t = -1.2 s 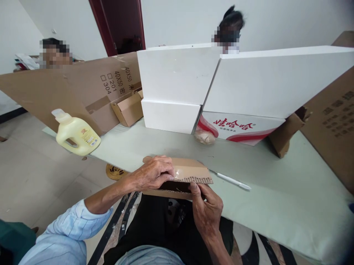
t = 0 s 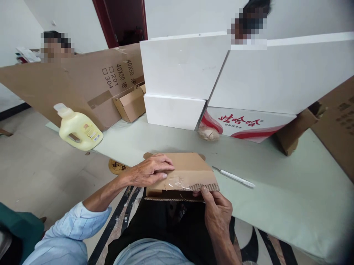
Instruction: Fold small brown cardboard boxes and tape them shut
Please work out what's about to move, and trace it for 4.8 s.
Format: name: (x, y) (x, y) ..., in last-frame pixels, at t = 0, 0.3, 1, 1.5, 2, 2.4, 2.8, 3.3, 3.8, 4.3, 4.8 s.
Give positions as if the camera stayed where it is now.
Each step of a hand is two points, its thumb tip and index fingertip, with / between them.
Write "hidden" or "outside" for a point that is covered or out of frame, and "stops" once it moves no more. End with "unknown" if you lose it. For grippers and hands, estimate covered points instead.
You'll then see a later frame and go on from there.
small brown cardboard box: (180, 175) (180, 176) (180, 176) (180, 176) (181, 176) (180, 176) (181, 176) (181, 176) (180, 175) (171, 171) (172, 172)
left hand: (166, 174)/(178, 171) (170, 179)/(183, 180) (167, 196)/(178, 186) (170, 185)/(167, 191) (171, 178)/(167, 185) (177, 178)/(179, 181) (179, 180)/(185, 183) (172, 183)/(180, 181) (165, 198)/(171, 184) (155, 156)/(161, 152) (148, 175)/(163, 162)
right hand: (201, 186)/(198, 195) (201, 186)/(196, 194) (201, 185)/(195, 194) (200, 184)/(195, 193) (201, 185)/(195, 194) (200, 186)/(194, 194) (200, 186)/(194, 195) (201, 185)/(196, 194) (202, 182)/(200, 193) (184, 190)/(182, 189) (186, 194)/(186, 186)

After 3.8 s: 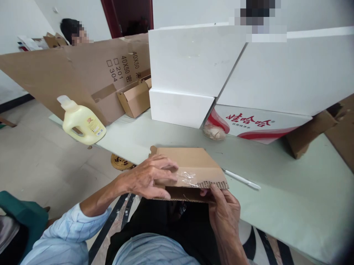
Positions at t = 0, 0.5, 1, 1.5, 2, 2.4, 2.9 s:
small brown cardboard box: (187, 174) (178, 171) (178, 171) (179, 168) (191, 168) (193, 166) (197, 164)
left hand: (171, 197)/(177, 183) (162, 154)/(168, 150) (153, 173)/(169, 161) (152, 182)/(166, 157) (158, 171)/(154, 154) (162, 154)/(152, 142) (170, 150)/(160, 132)
right hand: (210, 183)/(207, 193) (191, 191)/(189, 189) (192, 194)/(192, 185) (193, 181)/(197, 177) (218, 179)/(223, 166) (224, 172)/(241, 153) (225, 164)/(219, 164)

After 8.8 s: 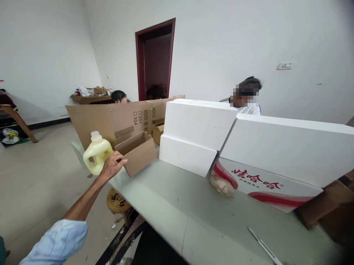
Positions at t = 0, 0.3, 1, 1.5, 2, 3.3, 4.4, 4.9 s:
small brown cardboard box: (137, 154) (164, 187) (188, 231) (184, 231) (187, 234) (196, 240) (186, 217) (186, 218)
left hand: (126, 160)/(122, 164) (139, 194)/(135, 200) (151, 227)/(150, 234) (148, 218)/(159, 202) (149, 214)/(154, 186) (164, 253)/(175, 208) (163, 231)/(168, 193) (165, 235)/(169, 196)

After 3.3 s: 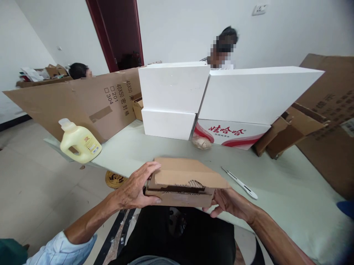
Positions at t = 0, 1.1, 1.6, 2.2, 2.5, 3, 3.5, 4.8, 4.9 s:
small brown cardboard box: (183, 183) (173, 170) (173, 170) stops
strip of clear tape: hidden hidden (174, 162) (171, 166) (170, 167) (172, 163) (174, 164) (170, 166) (169, 169)
left hand: (159, 198)/(162, 165) (157, 185)/(156, 157) (159, 186)/(158, 159) (161, 186)/(157, 157) (161, 185)/(157, 156) (161, 185)/(157, 156) (160, 185)/(157, 157) (156, 173)/(157, 157) (156, 171)/(158, 158)
right hand: (214, 175)/(199, 191) (194, 173)/(191, 158) (185, 170)/(186, 158) (176, 166)/(174, 166) (174, 168)/(174, 167) (171, 176)/(171, 161) (179, 164)/(175, 167) (178, 166)/(172, 167) (179, 169)/(172, 170)

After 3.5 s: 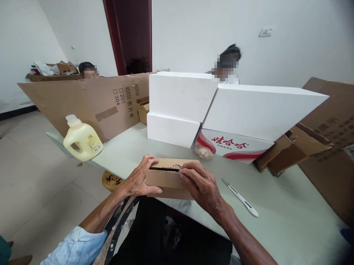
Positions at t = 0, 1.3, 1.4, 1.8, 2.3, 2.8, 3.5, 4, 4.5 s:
small brown cardboard box: (174, 179) (173, 178) (173, 178) (175, 178) (176, 179) (179, 190) stops
strip of clear tape: (178, 172) (174, 174) (173, 177) (174, 179) (174, 181) (212, 157) (215, 157) (204, 150) (202, 148)
left hand: (161, 192)/(159, 162) (158, 179)/(160, 163) (158, 177)/(160, 164) (159, 181)/(165, 168) (160, 193)/(166, 168) (155, 202)/(165, 177) (156, 201)/(163, 179) (158, 203)/(164, 179) (156, 210)/(164, 178)
right hand: (183, 172)/(180, 175) (182, 174)/(176, 175) (182, 177)/(176, 178) (183, 182)/(175, 181) (183, 182)/(177, 183) (215, 154)/(213, 155) (218, 156)/(218, 159) (206, 147)/(206, 150) (204, 147)/(206, 148)

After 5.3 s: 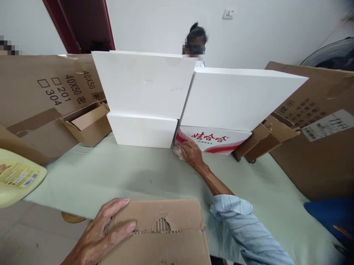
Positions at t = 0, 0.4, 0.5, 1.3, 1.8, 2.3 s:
small brown cardboard box: (157, 234) (159, 234) (157, 235) (156, 252) outside outside
left hand: outside/(134, 223) outside/(134, 223) (124, 264)/(136, 223) outside/(119, 241) outside/(127, 216) outside/(127, 231)
right hand: (182, 147)/(179, 148) (179, 151)/(178, 144) (178, 151)/(178, 144) outside/(196, 257) outside outside

